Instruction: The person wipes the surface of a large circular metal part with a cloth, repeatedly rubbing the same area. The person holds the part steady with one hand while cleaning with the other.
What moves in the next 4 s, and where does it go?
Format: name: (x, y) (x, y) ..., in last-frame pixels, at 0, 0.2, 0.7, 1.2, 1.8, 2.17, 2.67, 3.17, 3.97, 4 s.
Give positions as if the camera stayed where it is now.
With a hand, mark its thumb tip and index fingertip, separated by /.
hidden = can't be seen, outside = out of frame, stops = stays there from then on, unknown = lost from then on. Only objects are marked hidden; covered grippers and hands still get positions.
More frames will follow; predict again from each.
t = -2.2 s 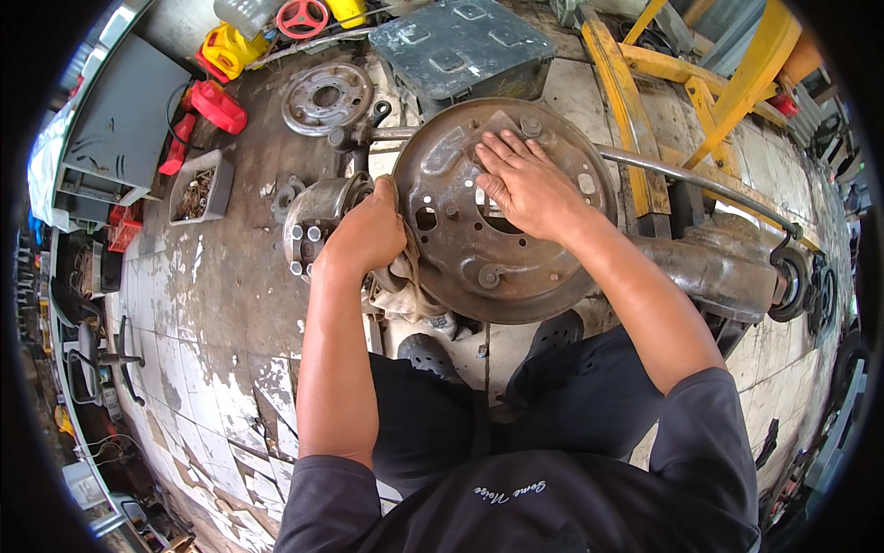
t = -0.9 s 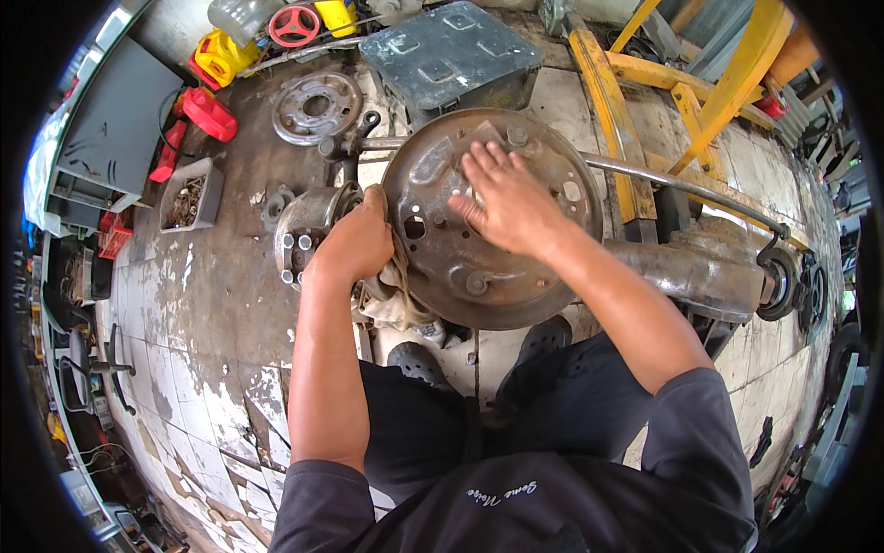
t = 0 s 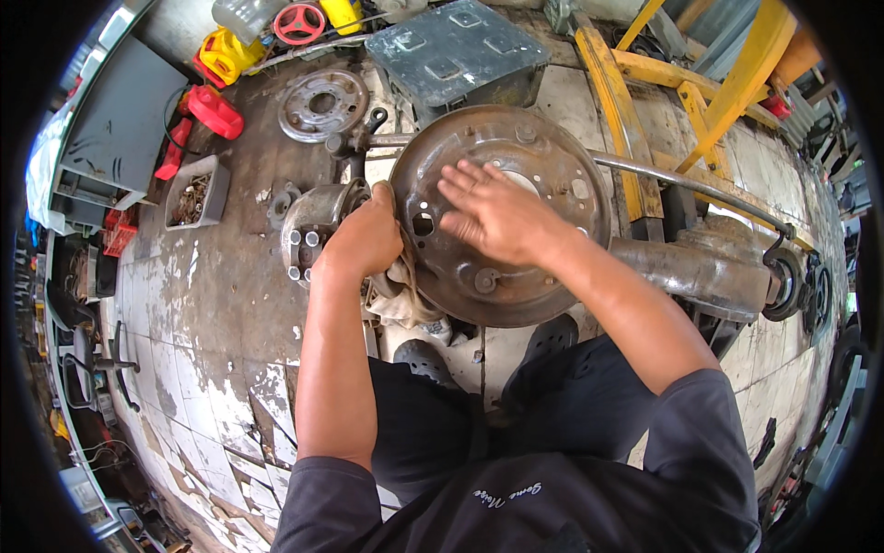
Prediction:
brown sandpaper sheet: (461, 177) (468, 172) (470, 169) (487, 158) (424, 186) (424, 186) (409, 177) (424, 173) (436, 153) (429, 161)
right hand: (450, 213)/(462, 163) (452, 216)/(462, 166) (451, 212)/(459, 170) (457, 203)/(466, 166) (449, 218)/(435, 180) (451, 221)/(432, 179) (432, 223)/(415, 180) (453, 220)/(432, 180) (437, 218)/(434, 173) (436, 217)/(433, 173)

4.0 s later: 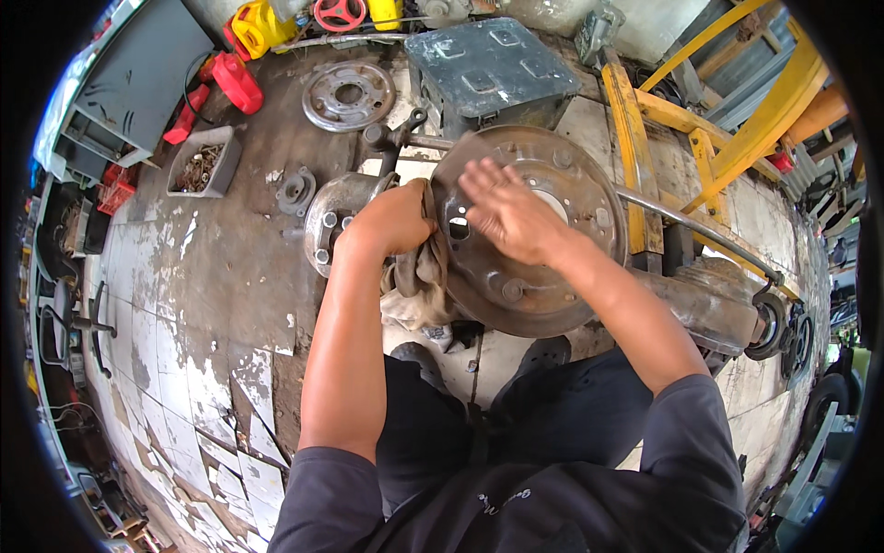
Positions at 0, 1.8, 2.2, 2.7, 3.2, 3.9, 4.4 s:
beige cloth rag: (423, 259) (413, 246) stops
brown sandpaper sheet: (468, 163) (531, 167) (532, 156) (535, 159) (540, 173) (538, 169) (537, 166)
left hand: (431, 226)/(416, 194) (421, 225)/(410, 195) (416, 223)/(414, 187) stops
right hand: (470, 217)/(467, 175) (496, 221)/(521, 176) (489, 199)/(513, 158) (493, 202)/(516, 160) (497, 211)/(524, 169) unknown

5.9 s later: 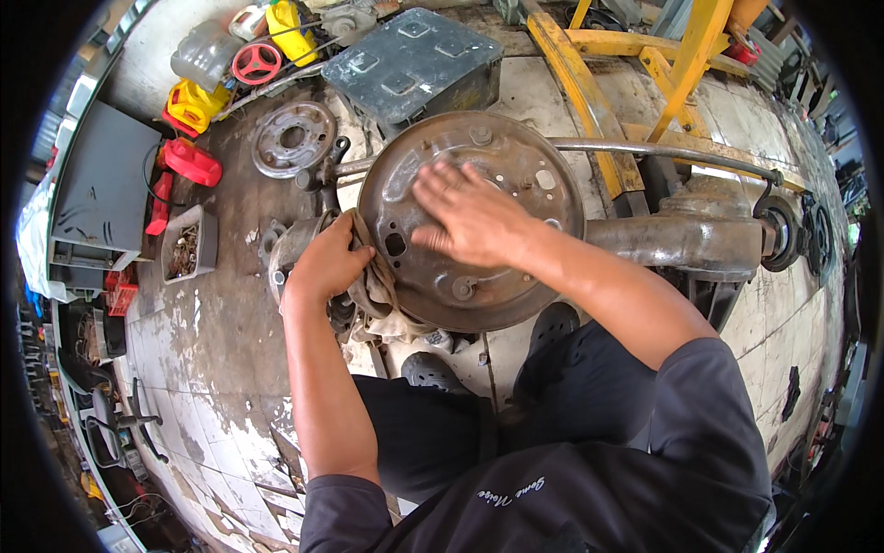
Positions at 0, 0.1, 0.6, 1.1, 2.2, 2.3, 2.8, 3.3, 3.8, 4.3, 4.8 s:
brown sandpaper sheet: (437, 174) (426, 178) (469, 152) (454, 158) (446, 153) (453, 151) (458, 153) (459, 156) (446, 156) (448, 151) (451, 146)
right hand: (416, 233)/(421, 177) (414, 236)/(416, 181) (435, 206)/(457, 157) (429, 209)/(446, 159) (428, 211)/(444, 159) (438, 210)/(452, 158) (436, 218)/(450, 165) (443, 209)/(460, 157) (430, 225)/(440, 168) (438, 217)/(441, 162) (430, 216)/(441, 160)

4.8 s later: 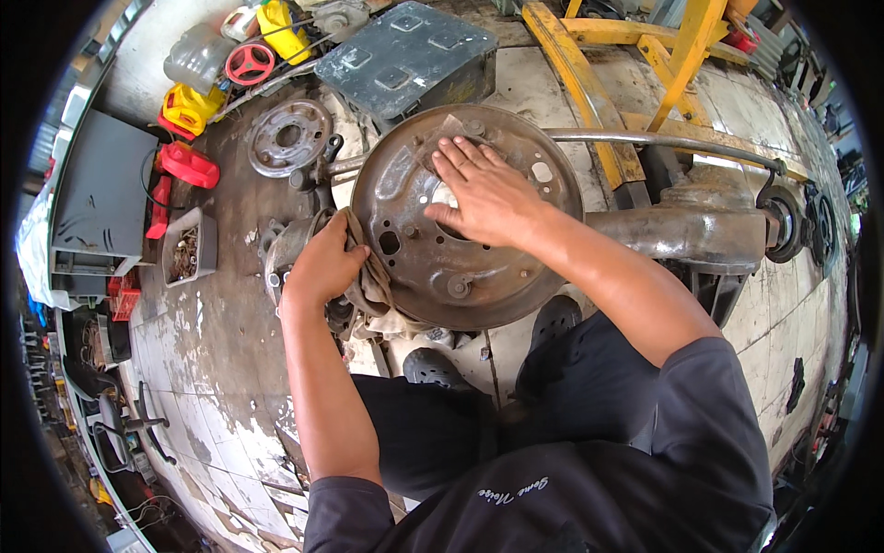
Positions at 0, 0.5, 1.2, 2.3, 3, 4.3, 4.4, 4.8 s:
beige cloth rag: (369, 274) (369, 272) (366, 271) (403, 168) (390, 172) (382, 154) (372, 148) (376, 182)
brown sandpaper sheet: (443, 144) (438, 166) (443, 166) (514, 136) (516, 138) (521, 136) (517, 134) (527, 136)
left hand: (362, 253)/(350, 219) (363, 250)/(350, 218) (356, 237)/(348, 227) (484, 195)/(473, 176) (478, 160)/(436, 129) (400, 202)/(392, 174) (400, 177)/(391, 155) (396, 228)/(390, 204)
right hand: (424, 216)/(434, 158) (408, 232)/(413, 176) (451, 203)/(445, 169) (507, 151)/(514, 145) (515, 148)/(514, 146) (523, 146)/(525, 145) stops

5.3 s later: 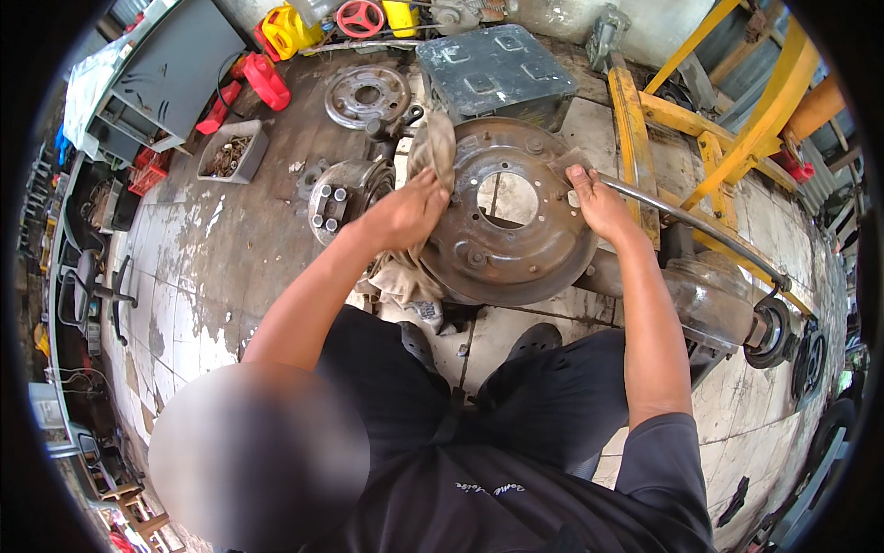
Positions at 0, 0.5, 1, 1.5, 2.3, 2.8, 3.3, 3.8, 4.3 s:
beige cloth rag: (431, 163) (425, 149) (433, 160) (410, 228) (410, 242) (471, 288) (441, 269) (505, 287) (443, 261)
left hand: (444, 200)/(441, 182) (435, 181)/(431, 158) (442, 173)/(441, 155) (461, 295)/(452, 280) (404, 259)/(424, 244) (527, 315)/(544, 294) (443, 307)/(467, 285) (552, 301)/(559, 281) (443, 295)/(461, 277)

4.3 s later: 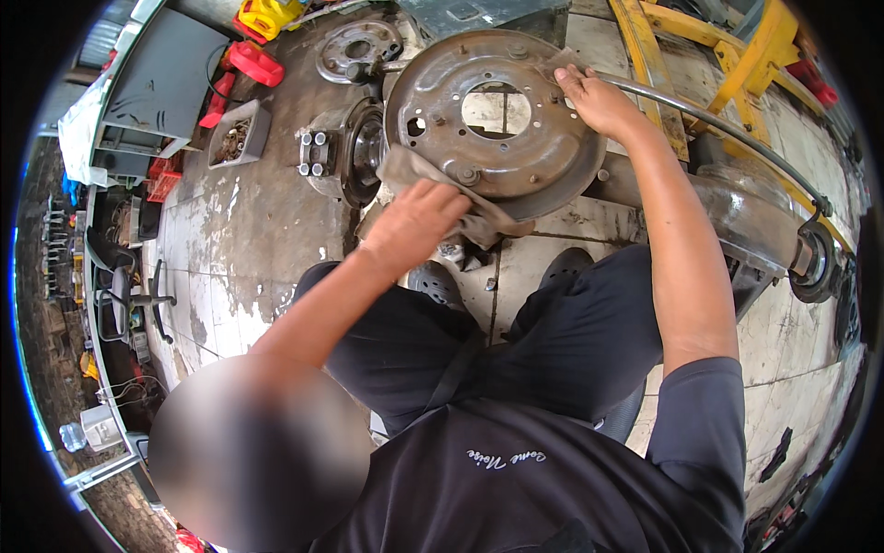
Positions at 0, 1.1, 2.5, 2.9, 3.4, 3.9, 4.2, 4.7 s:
beige cloth rag: (439, 187) (410, 155) (434, 146) (432, 149) (438, 143) stops
brown sandpaper sheet: (564, 68) (564, 71) (567, 68) (563, 80) (549, 61) stops
left hand: (445, 223)/(461, 201) (437, 188)/(437, 156) (436, 160)/(422, 123) (427, 125)/(411, 93) stops
right hand: (554, 73)/(568, 70) (554, 79)/(565, 76) (560, 80)/(568, 74) (555, 88)/(568, 81) (528, 86)/(554, 71) (530, 63)/(555, 64) (519, 79)/(542, 56) (519, 84)/(543, 53)

